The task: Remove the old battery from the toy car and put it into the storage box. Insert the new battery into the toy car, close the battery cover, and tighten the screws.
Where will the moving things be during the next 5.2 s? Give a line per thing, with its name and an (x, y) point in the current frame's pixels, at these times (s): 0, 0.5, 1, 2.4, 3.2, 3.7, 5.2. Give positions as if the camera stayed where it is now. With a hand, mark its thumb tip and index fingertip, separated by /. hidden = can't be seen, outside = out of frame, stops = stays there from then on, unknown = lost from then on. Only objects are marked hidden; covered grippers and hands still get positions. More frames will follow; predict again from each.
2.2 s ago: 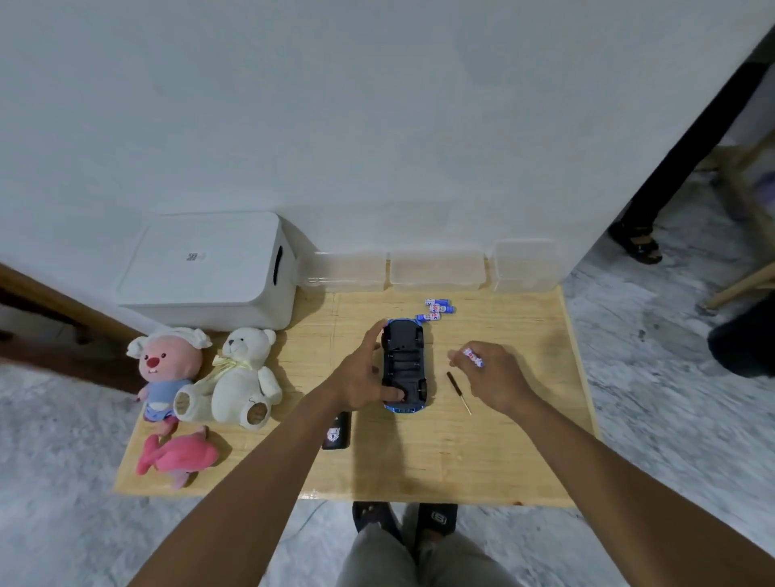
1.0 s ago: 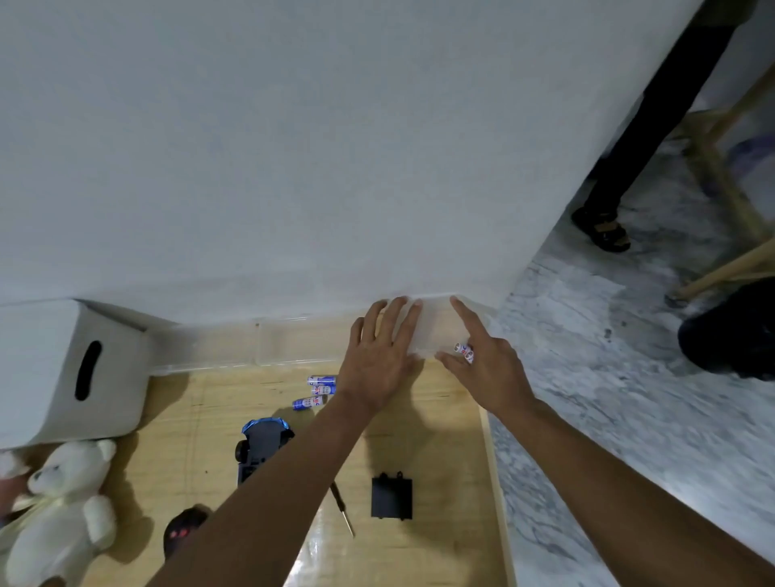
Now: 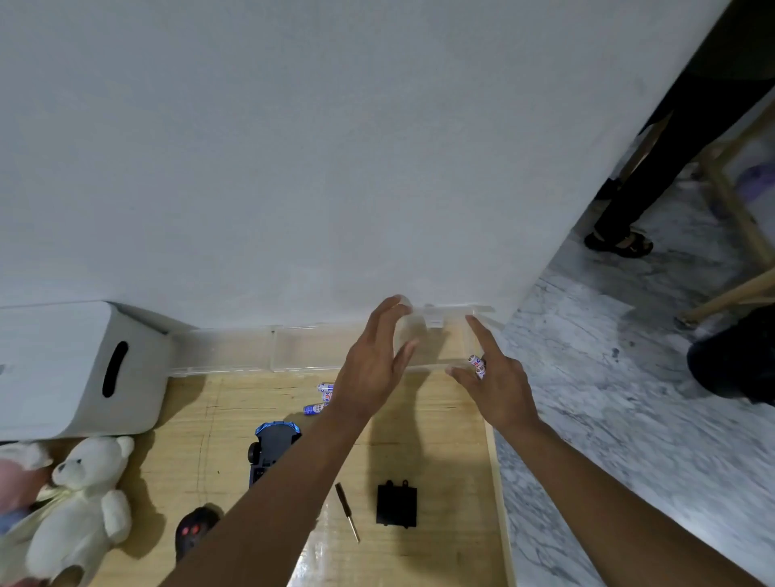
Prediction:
blue toy car: (271, 450) (271, 450) (271, 450) (271, 450) (271, 450) (267, 490) (258, 485)
bunch of old batteries: (477, 364) (475, 362) (474, 348) (413, 337) stops
left hand: (415, 338)/(406, 307) (430, 357)/(414, 311) (430, 357)/(403, 296) (414, 386)/(409, 343) (344, 403)/(345, 356) (266, 548)/(256, 446) (260, 521)/(246, 433)
right hand: (447, 364)/(473, 313) (446, 365)/(468, 316) (447, 353)/(462, 351) (456, 361)/(452, 345) (413, 385)/(412, 364) (329, 417)/(320, 387) (346, 397)/(340, 382)

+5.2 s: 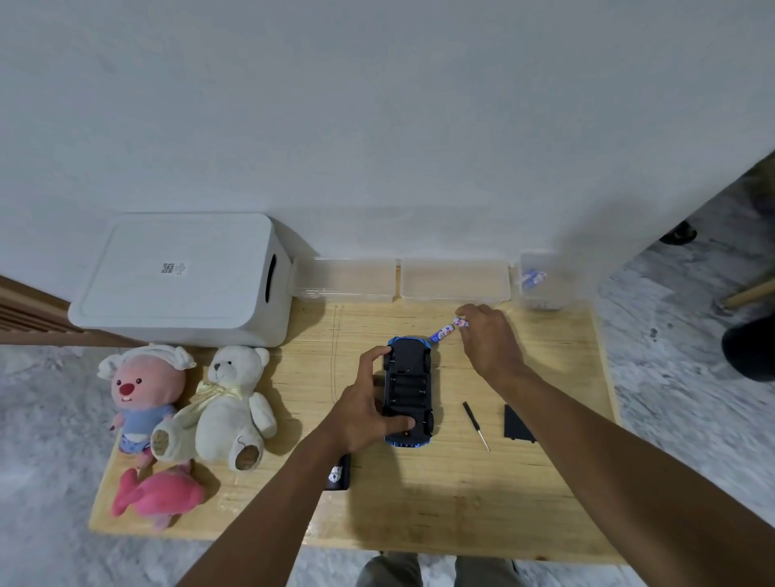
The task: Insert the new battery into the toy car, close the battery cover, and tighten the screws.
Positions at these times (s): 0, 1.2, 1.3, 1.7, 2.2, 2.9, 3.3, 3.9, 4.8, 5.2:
blue toy car: (408, 392) (396, 390) (395, 389) (393, 387) (403, 388) (392, 376) (401, 378) (399, 390) (398, 386) (396, 383)
blue and white battery: (443, 333) (439, 336) (443, 338) (428, 352) (410, 368) (392, 358) (400, 358) (400, 368) (393, 364) (390, 362)
blue and white battery: (461, 322) hidden hidden (454, 357) (444, 364) (440, 359) (427, 364) (445, 357) (410, 374) (394, 376)
left hand: (411, 423)/(391, 348) (399, 420)/(377, 347) (398, 419)/(376, 347) (400, 416)/(376, 342) (412, 417)/(396, 337) (398, 411)/(385, 329) (409, 409)/(396, 324) (408, 420)/(391, 335) (407, 414)/(393, 329) (404, 411)/(388, 328)
right hand: (469, 328)/(460, 315) (447, 342)/(443, 337) (445, 340)/(444, 345) (426, 358)/(425, 349) (409, 379)/(427, 365) (401, 353)/(411, 356) (403, 368)/(406, 361) (423, 347)/(417, 353) (378, 376)/(376, 371) (384, 373)/(389, 369)

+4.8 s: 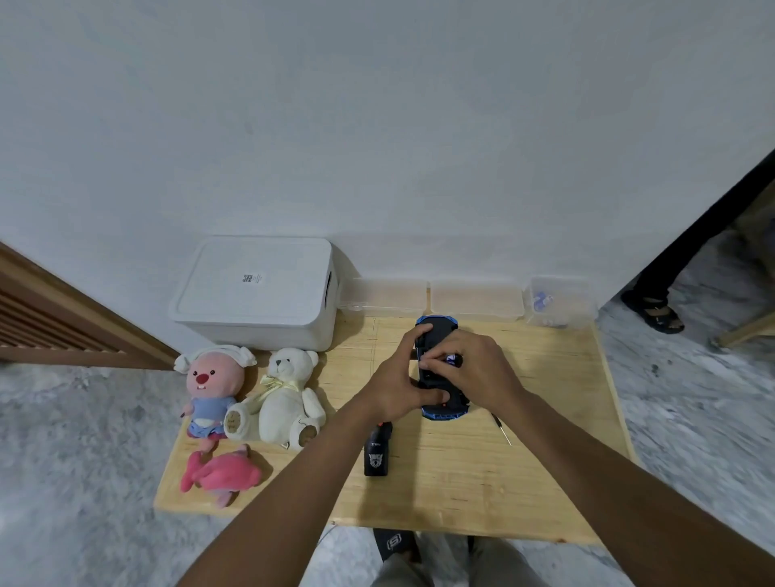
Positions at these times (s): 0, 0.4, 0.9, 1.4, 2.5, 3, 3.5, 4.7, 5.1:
blue toy car: (441, 369) (439, 366) (434, 373) (441, 371) (474, 389) (497, 396) (515, 391) (506, 391) (503, 390)
blue and white battery: (433, 356) (431, 354) (431, 361) (438, 358) (472, 376) (495, 384) hidden hidden hidden
blue and white battery: (451, 359) (437, 363) (433, 371) (438, 368) (473, 386) (496, 394) hidden hidden hidden
blue and white battery: hidden hidden (452, 347) (457, 369) (473, 395) (496, 403) hidden hidden hidden
black battery cover: (538, 420) (538, 420) (538, 420) (538, 420) (538, 420) (555, 412) (533, 389) (521, 388) (517, 387)
left hand: (446, 397)/(433, 328) (443, 394)/(429, 326) (439, 405)/(426, 333) (441, 405)/(429, 331) (470, 421)/(465, 347) (494, 430)/(489, 356) (511, 427)/(506, 351) (502, 425)/(498, 348) (500, 425)/(494, 347)
right hand: (423, 363)/(422, 359) (427, 361)/(431, 359) (450, 360)/(447, 339) (453, 366)/(470, 365) (553, 436)/(546, 398) (547, 433)/(548, 404) (527, 409)/(519, 371) (517, 393)/(506, 371) (517, 381)/(505, 370)

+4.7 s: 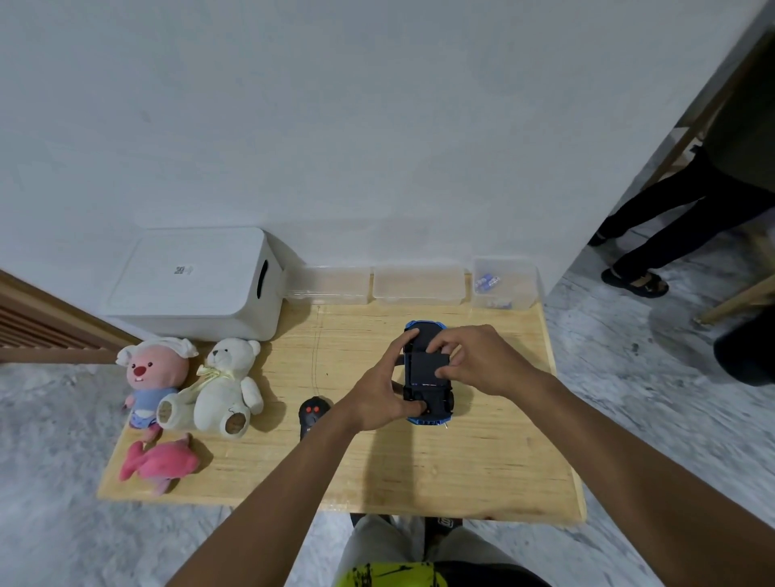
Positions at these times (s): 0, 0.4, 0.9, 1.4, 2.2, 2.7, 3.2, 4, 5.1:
blue toy car: (427, 373) (424, 372) (424, 371) (424, 378) (379, 371) (374, 350) (365, 347) stops
black battery cover: (429, 369) (424, 368) (422, 370) (423, 376) (369, 369) (353, 347) (338, 345) (336, 346) (326, 349)
small screwdriver: hidden hidden hidden hidden (432, 396) (388, 293) (375, 294) (370, 295) (358, 298)
left hand: (423, 406)/(420, 330) (420, 406)/(417, 330) (420, 405)/(414, 328) (420, 412)/(414, 335) (375, 405)/(369, 333) (368, 385)/(368, 310) (359, 382)/(359, 305) (360, 382)/(356, 305) (354, 382)/(352, 305)
right hand: (438, 374)/(429, 353) (439, 363)/(427, 352) (431, 357)/(423, 350) (426, 372)/(428, 359) (436, 401)/(439, 402) (395, 301)/(392, 290) (384, 299)/(379, 290) (379, 301)/(373, 290) (368, 295)/(362, 282)

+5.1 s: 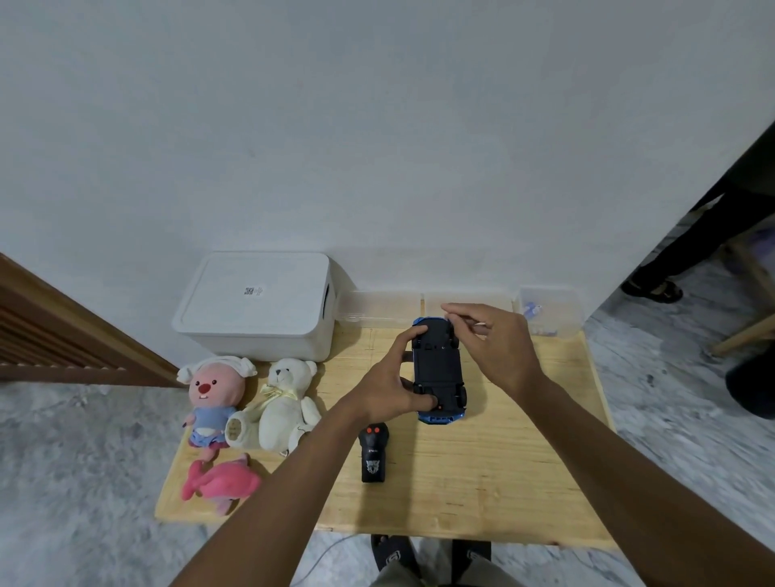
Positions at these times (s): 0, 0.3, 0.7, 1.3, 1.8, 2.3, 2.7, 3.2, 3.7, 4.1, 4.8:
blue toy car: (438, 370) (437, 373) (429, 370) (424, 372) (425, 373) (419, 373) (416, 377) (412, 374) (415, 373) (420, 367) (425, 366)
black battery cover: (438, 367) (436, 369) (427, 366) (422, 368) (422, 370) (416, 370) (413, 375) (409, 372) (412, 372) (417, 365) (423, 363)
small screwdriver: (454, 321) (452, 316) (445, 315) (437, 320) (437, 322) (431, 324) (429, 326) (424, 321) (425, 318) (429, 317) (441, 312)
left hand: (435, 402)/(429, 328) (433, 405)/(427, 329) (423, 405)/(417, 330) (416, 405)/(414, 331) (416, 406)/(415, 332) (411, 407)/(409, 333) (408, 410)/(406, 337) (405, 408)/(401, 333) (407, 406)/(403, 331) (410, 399)/(409, 326) (418, 399)/(415, 324)
right hand: (452, 319)/(445, 306) (442, 315)/(444, 310) (438, 312)/(443, 309) (434, 319)/(427, 311) (431, 318)/(426, 311) (427, 320)/(429, 321) (428, 323)/(429, 321) (422, 318)/(426, 317) (420, 318)/(422, 312) (425, 315)/(432, 313) (442, 297)/(450, 301)

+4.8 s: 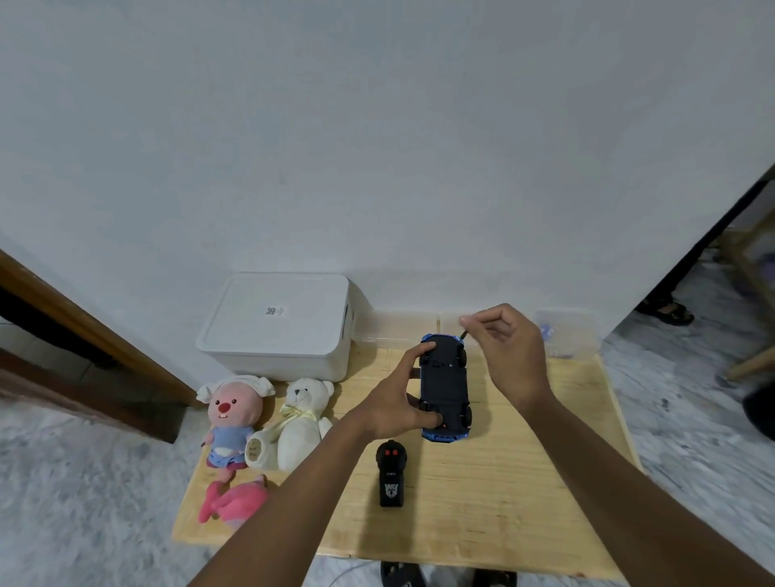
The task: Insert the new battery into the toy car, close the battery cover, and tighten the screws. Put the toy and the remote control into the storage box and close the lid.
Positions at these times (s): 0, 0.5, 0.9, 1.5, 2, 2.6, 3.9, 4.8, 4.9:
blue toy car: (444, 387) (450, 381) (453, 377) (476, 416) (482, 450) stops
small screwdriver: (464, 334) hidden hidden hidden hidden hidden hidden (399, 325) (398, 324)
left hand: (440, 421)/(436, 345) (451, 411)/(437, 343) (437, 372)/(444, 338) (465, 403)/(465, 379) (480, 440)/(469, 413) (392, 351)/(382, 320) (381, 343)/(388, 290) stops
right hand: (465, 319)/(472, 323) (462, 366)/(467, 351) (454, 367)/(462, 344) (498, 418)/(494, 387) (494, 450)/(498, 432) (454, 359)/(464, 361) (421, 304)/(432, 294) (410, 323)/(414, 320) (409, 323)/(414, 319)

